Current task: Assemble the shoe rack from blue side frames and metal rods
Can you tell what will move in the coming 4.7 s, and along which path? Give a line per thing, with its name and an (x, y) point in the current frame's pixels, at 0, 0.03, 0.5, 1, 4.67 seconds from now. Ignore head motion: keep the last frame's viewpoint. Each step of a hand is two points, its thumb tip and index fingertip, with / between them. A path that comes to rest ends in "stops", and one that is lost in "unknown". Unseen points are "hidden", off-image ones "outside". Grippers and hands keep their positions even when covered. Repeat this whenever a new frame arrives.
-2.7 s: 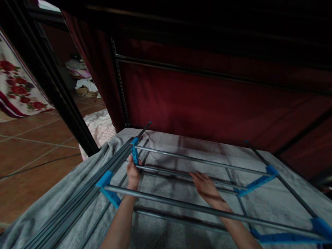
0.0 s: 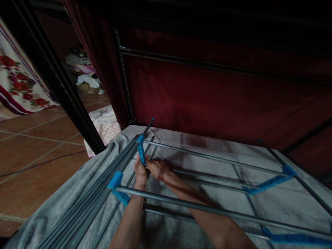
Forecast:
gray metal rod: (196, 174) (196, 174) (197, 175) (198, 176) (206, 179)
left hand: (138, 155)/(147, 158) (138, 155)/(147, 158) (141, 156)/(148, 159) (133, 152)/(141, 153) unknown
right hand: (148, 168)/(146, 164) (148, 168)/(146, 165) (148, 168)/(146, 165) (157, 169)/(152, 162) (234, 187)/(232, 174)

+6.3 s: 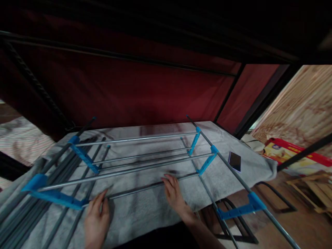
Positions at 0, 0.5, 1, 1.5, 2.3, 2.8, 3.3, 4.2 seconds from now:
gray metal rod: hidden hidden hidden hidden (42, 230) (54, 217) (82, 209) (128, 197)
left hand: (107, 201)/(108, 191) (59, 232)/(55, 222) (53, 226)/(54, 222) (38, 222)/(39, 221) (36, 222)/(40, 221) (66, 212)/(64, 217) unknown
right hand: (168, 185)/(161, 177) (167, 190)/(162, 183) (167, 190)/(162, 184) (167, 190)/(162, 183) (168, 190)/(162, 184) (167, 191)/(162, 184) (167, 190)/(162, 184) (178, 190)/(176, 185)

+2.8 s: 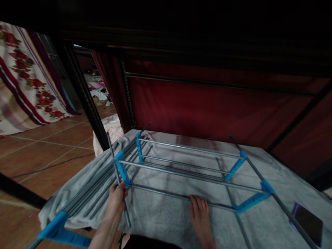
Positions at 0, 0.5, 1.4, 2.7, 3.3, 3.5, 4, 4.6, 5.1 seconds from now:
gray metal rod: (119, 181) (133, 185) (162, 192) (183, 194) (181, 190) (181, 190) (181, 194) (177, 193) (180, 194)
right hand: (195, 208)/(190, 197) (194, 208)/(190, 197) (209, 213)/(207, 207) (234, 198)/(230, 199) (234, 199)/(230, 199) (233, 199)/(229, 198) (211, 200)/(211, 200) stops

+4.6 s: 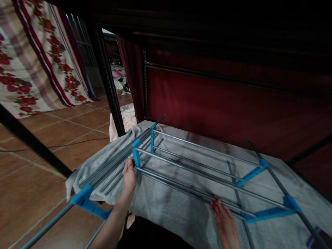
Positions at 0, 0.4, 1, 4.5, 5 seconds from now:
left hand: (131, 161)/(136, 162) (133, 154)/(143, 163) (134, 153)/(142, 163) unknown
right hand: (219, 203)/(218, 203) (220, 203)/(217, 202) (149, 178)/(144, 173) (135, 163)/(139, 164) (139, 164)/(138, 165)

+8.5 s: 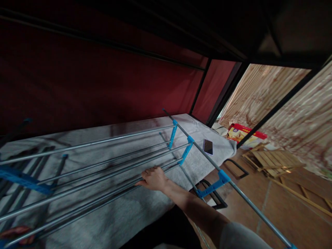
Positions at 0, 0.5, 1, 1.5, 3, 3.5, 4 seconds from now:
gray metal rod: (127, 185) (126, 185) (134, 183) stops
right hand: (136, 186)/(144, 179) (137, 185)/(144, 181) (151, 201)/(146, 194) (152, 199)/(147, 195) stops

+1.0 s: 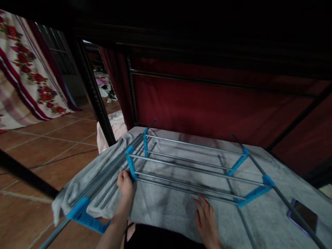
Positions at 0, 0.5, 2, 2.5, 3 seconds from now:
left hand: (126, 172)/(130, 172) (125, 170)/(123, 170) unknown

